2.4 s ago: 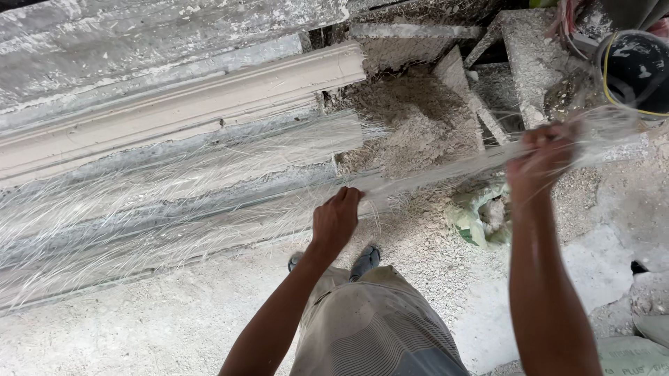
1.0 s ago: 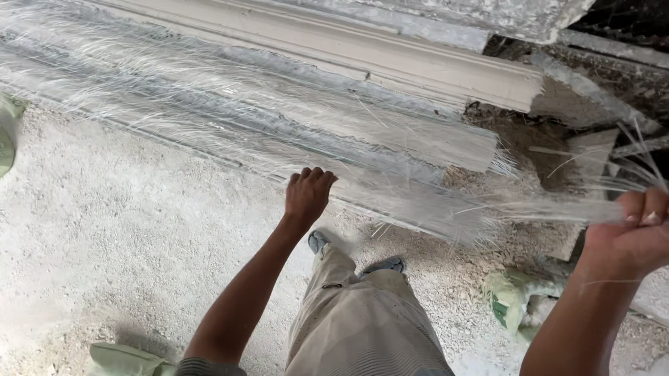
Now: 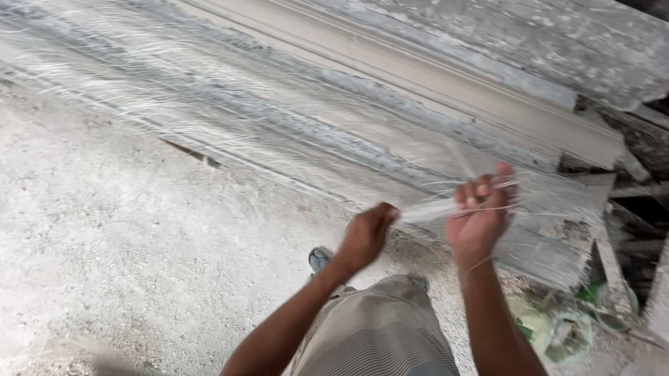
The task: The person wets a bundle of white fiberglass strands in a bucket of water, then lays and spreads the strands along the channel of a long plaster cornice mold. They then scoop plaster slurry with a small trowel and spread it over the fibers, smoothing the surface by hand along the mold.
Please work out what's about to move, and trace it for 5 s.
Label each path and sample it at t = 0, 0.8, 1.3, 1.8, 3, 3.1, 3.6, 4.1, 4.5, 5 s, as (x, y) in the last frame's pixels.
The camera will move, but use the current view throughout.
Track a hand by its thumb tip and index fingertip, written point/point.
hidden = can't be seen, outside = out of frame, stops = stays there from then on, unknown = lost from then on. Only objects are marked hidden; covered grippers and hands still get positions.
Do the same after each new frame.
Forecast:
bundle of white fiberglass strands: (455, 206) (353, 106) (172, 58) (267, 40) outside outside outside hidden hidden hidden
left hand: (393, 213)/(395, 210) (206, 105)/(209, 95) (158, 78)/(165, 69) (122, 82)/(126, 79) outside outside outside outside outside outside
right hand: (506, 181)/(504, 170) (376, 66)/(372, 61) (164, 29)/(162, 23) (274, 11)/(281, 4) outside outside outside (39, 31)/(56, 46) outside outside

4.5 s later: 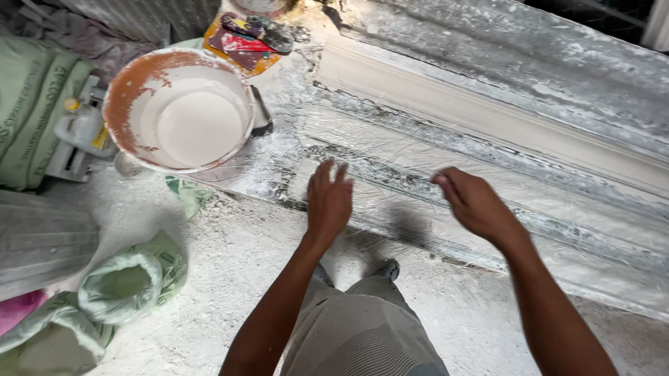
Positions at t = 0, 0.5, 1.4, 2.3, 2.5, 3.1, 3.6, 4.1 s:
metal scoop with black handle: (260, 113) (260, 113) (274, 70) (184, 113) (197, 126) (215, 124) (258, 79) (324, 115)
left hand: (346, 183)/(339, 168) (259, 163)/(251, 156) (258, 88)/(239, 75) (184, 121)/(157, 99) (204, 144)/(194, 113) (197, 133)/(197, 119) (233, 90)/(233, 78) (305, 114)/(304, 107)
right hand: (444, 184)/(438, 187) (395, 202)/(384, 183) (429, 183)/(424, 179) (365, 171)/(359, 169) (364, 175)/(358, 172) (367, 178)/(361, 176) (398, 200)/(393, 196) (439, 235)/(435, 230)

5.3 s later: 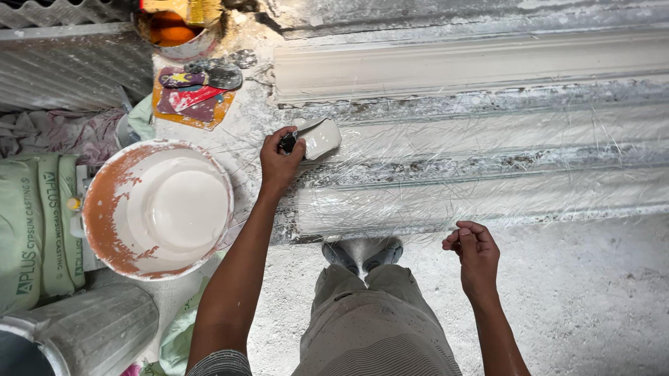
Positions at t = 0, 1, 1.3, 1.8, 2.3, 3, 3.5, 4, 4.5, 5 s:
metal scoop with black handle: (314, 140) (456, 124) (528, 117) (667, 110) outside outside outside outside outside outside
left hand: (303, 142)/(296, 130) (448, 121)/(440, 110) (523, 115)/(513, 103) (664, 108)/(656, 93) outside outside outside outside outside outside
right hand: (465, 231)/(459, 225) (627, 259)/(621, 251) outside outside outside outside outside outside outside outside

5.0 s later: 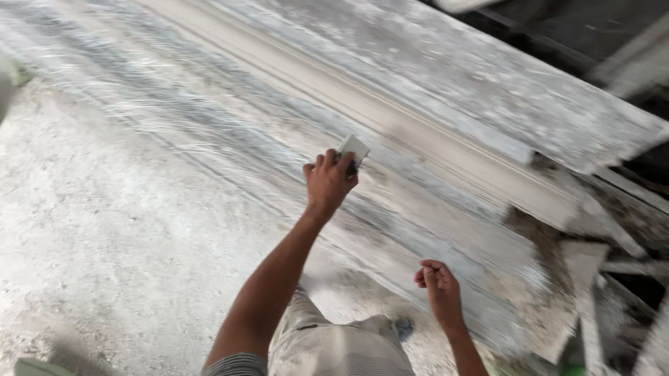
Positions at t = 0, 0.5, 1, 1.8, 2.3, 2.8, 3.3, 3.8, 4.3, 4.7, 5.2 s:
metal scoop with black handle: (352, 153) (218, 87) (88, 16) outside outside outside outside outside outside outside outside
left hand: (352, 175)/(349, 153) (223, 111)/(212, 86) (104, 42)/(92, 18) outside outside outside outside outside outside outside outside
right hand: (426, 269)/(420, 264) (282, 163)/(280, 161) (161, 70)/(162, 71) (26, 7)/(29, 8) outside outside outside outside outside outside outside

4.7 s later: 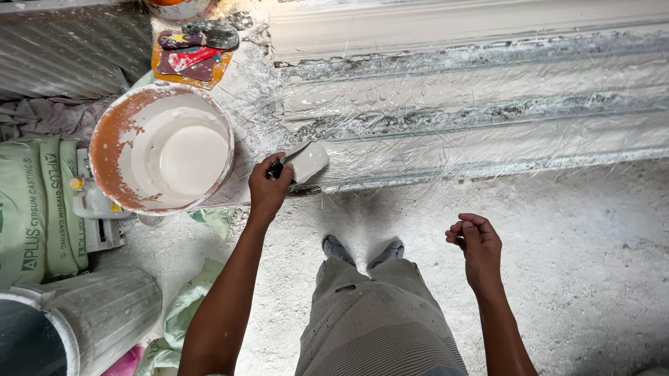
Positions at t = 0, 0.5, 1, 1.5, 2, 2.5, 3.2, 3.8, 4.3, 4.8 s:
metal scoop with black handle: (304, 163) (370, 155) (479, 140) (639, 122) outside outside outside outside outside outside
left hand: (291, 166)/(285, 156) (350, 154)/(344, 140) (438, 136)/(430, 123) (573, 121)/(563, 106) outside outside outside outside outside outside
right hand: (467, 222)/(460, 217) (490, 244)/(483, 237) (576, 259)/(569, 251) outside outside outside outside outside outside outside

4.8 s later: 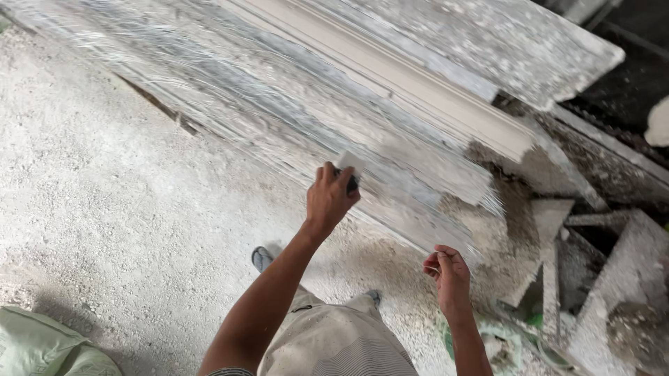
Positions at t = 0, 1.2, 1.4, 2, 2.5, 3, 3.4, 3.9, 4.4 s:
metal scoop with black handle: (348, 169) outside outside outside outside outside outside outside hidden
left hand: (354, 193)/(350, 169) (44, 3)/outside outside outside outside outside outside outside outside
right hand: (442, 254)/(437, 249) (146, 26)/(145, 28) outside outside outside outside outside outside outside

